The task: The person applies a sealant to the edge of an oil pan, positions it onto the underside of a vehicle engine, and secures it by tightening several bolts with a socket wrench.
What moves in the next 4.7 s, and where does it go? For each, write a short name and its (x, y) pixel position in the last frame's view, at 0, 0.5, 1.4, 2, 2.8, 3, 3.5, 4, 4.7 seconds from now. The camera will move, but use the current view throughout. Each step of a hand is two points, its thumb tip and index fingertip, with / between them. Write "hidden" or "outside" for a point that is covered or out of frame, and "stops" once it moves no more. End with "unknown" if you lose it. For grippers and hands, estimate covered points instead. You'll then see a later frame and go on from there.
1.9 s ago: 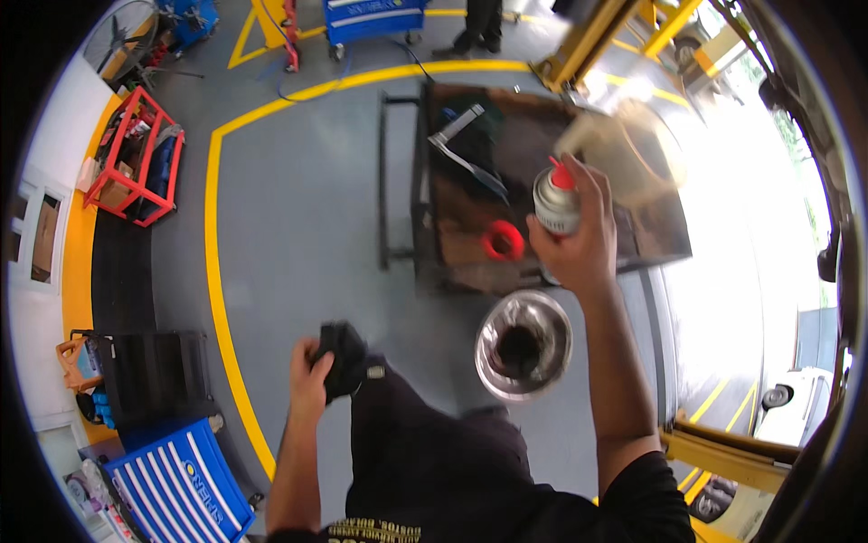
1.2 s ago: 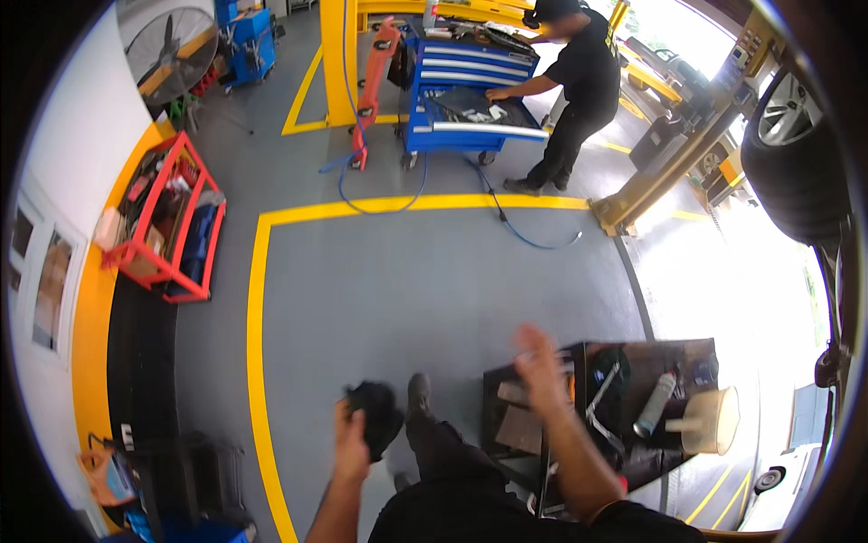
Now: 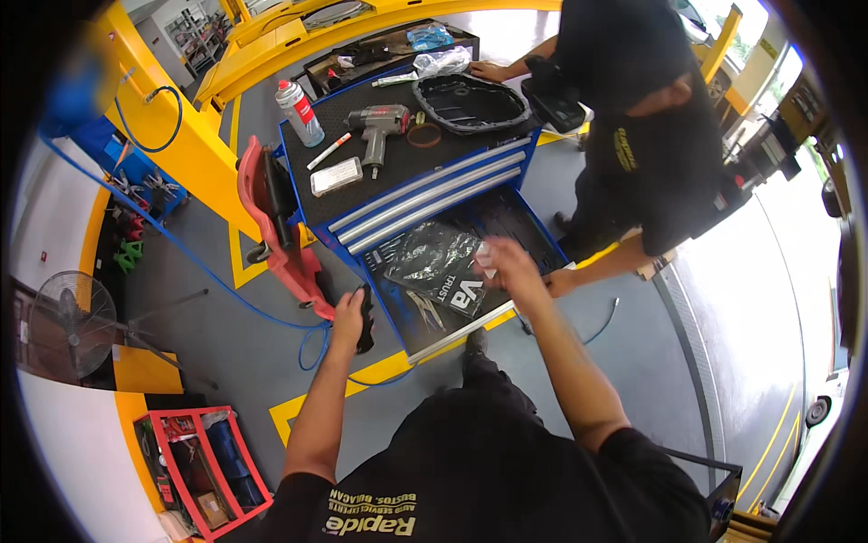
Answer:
dark grey rag: (365, 320) (354, 381) (388, 353) outside outside outside outside stops
black oil pan: (471, 103) (465, 100) (487, 410) outside outside outside outside outside outside
left hand: (361, 291)/(366, 301) (334, 357)/(344, 362) (414, 320)/(435, 333) outside outside outside outside outside outside
right hand: (494, 250)/(486, 244) (482, 126)/(484, 133) (485, 473)/(503, 462) outside outside outside outside outside outside

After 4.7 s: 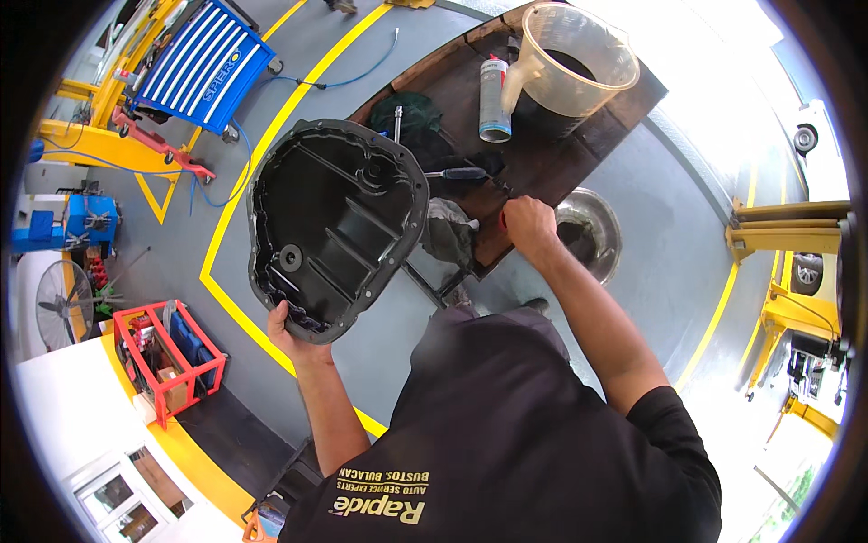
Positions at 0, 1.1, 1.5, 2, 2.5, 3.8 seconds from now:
black oil pan: (336, 227) (305, 233) (317, 222) (306, 245) (321, 215) (327, 250)
ratchet wrench with dark handle: (450, 174) (450, 174) (450, 174) (427, 173) hidden (439, 122)
chrome socket extension bar: (397, 124) (397, 124) (397, 124) (397, 124) (390, 115) (426, 160)
left hand: (282, 305)/(282, 271) (257, 310)/(259, 276) (261, 299)/(262, 265) (260, 321)/(259, 289) (270, 297)/(272, 268) (277, 317)/(278, 291)
right hand: (517, 222)/(516, 222) (533, 206)/(527, 207) (517, 221)/(515, 220) (459, 192)/(460, 182) (406, 159)/(408, 149) (467, 131)/(467, 138)

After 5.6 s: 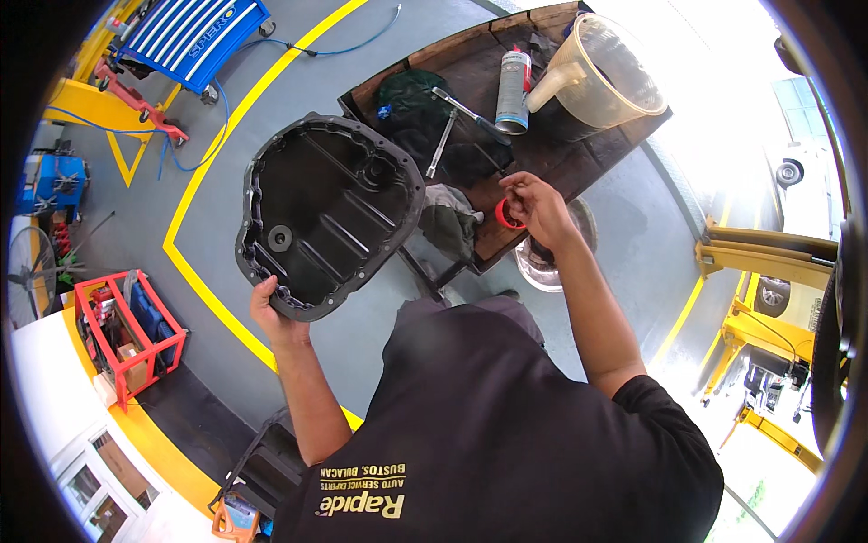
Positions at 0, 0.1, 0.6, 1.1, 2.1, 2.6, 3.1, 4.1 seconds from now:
black oil pan: (330, 214) (330, 217) (348, 207) (371, 195) (820, 329) hidden (824, 272) (621, 293)
chrome socket extension bar: (441, 144) (441, 144) (446, 144) (525, 258) (791, 414) (811, 404) hidden (743, 272)
right hand: (519, 189)/(507, 180) (484, 173)/(471, 170) (443, 150)/(454, 153) (524, 249)/(516, 246) (801, 394)/(808, 400) unknown

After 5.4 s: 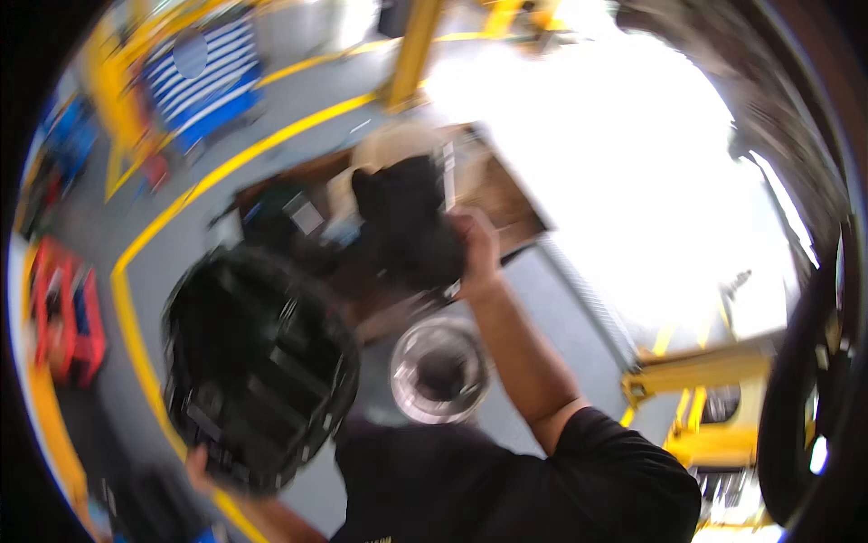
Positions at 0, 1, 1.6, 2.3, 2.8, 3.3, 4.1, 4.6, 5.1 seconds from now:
dark grey rag: (407, 224) hidden hidden hidden hidden hidden hidden hidden (745, 391)
black oil pan: (259, 367) (440, 310) (447, 314) (442, 316) (446, 315) (467, 314) (462, 318) (461, 319) (611, 276)
chrome socket extension bar: (449, 190) hidden (826, 221) (805, 163) (824, 205) hidden hidden hidden (776, 410)
left hand: (200, 442)/(195, 423) (348, 310)/(349, 277) (352, 320)/(346, 278) (341, 329)/(331, 278) (345, 326)/(334, 269) (364, 332)/(351, 263) (341, 361)/(333, 280) (342, 370)/(333, 297) (468, 218)/(492, 178)

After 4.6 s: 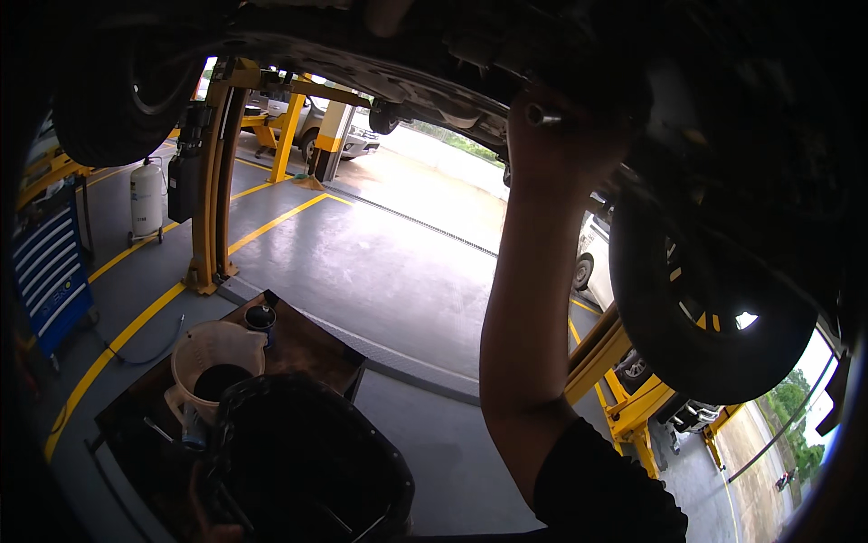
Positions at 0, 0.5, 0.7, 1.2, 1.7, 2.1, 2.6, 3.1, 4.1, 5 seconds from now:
dark grey rag: (597, 84) (589, 378) (621, 363) (720, 305) (749, 280) (747, 277) (724, 254) (733, 228) (503, 463) hidden
black oil pan: (311, 462) (392, 381) (506, 333) (693, 176) (706, 137) (714, 137) (694, 123) (706, 117) (383, 505) (314, 520)
chrome socket extension bar: (542, 117) (636, 365) (670, 376) (696, 347) (708, 332) (709, 316) (743, 287) (766, 264) hidden hidden
left hand: (241, 535)/(205, 478) (254, 390)/(266, 349) (379, 255)/(404, 243) outside/(616, 51) (593, 32)/(611, 61) (662, 152)/(640, 76) (659, 141)/outside (673, 107)/outside (257, 526)/(267, 525) outside/(228, 507)
right hand: (612, 73)/(606, 50) (610, 372)/(593, 343) (651, 394)/(627, 362) (754, 296)/(744, 259) (721, 245)/(768, 232) (745, 259)/(747, 243) (707, 239)/(732, 245) (743, 221)/(752, 225) (496, 481)/(505, 458) (651, 106)/(640, 117)

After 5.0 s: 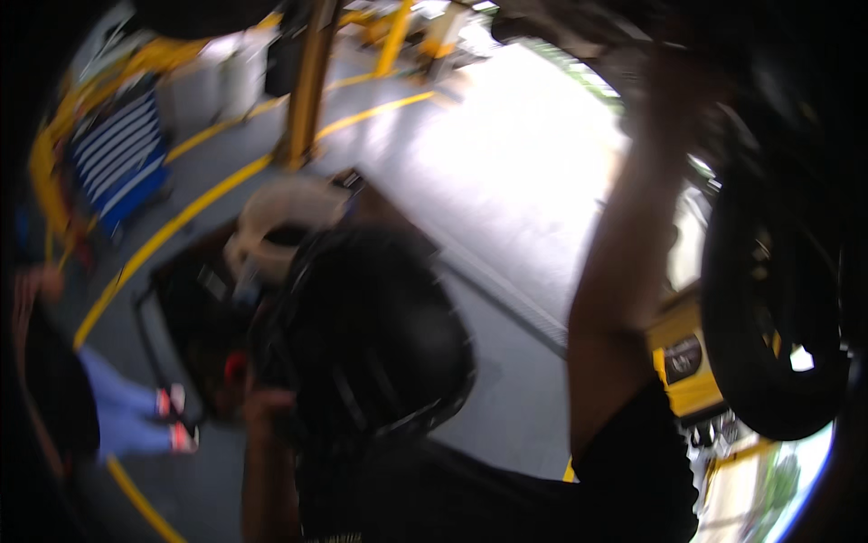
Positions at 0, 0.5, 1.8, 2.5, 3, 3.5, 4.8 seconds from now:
dark grey rag: hidden hidden (555, 250) (765, 306) (704, 320) (729, 58) hidden
black oil pan: (366, 339) (357, 333) (431, 317) (744, 148) (592, 282) (405, 293) (680, 177)
chrome socket extension bar: hidden hidden (593, 232) (731, 314) (733, 333) (726, 89) hidden
left hand: (287, 392)/(285, 318) (273, 417)/(276, 295) (307, 381)/(327, 266) unknown
right hand: (719, 38)/(707, 41) (732, 24)/(713, 3) (573, 228)/(564, 219) (796, 317)/(795, 275) (736, 328)/(732, 287) (733, 58)/(729, 47) (733, 301)/(743, 287)

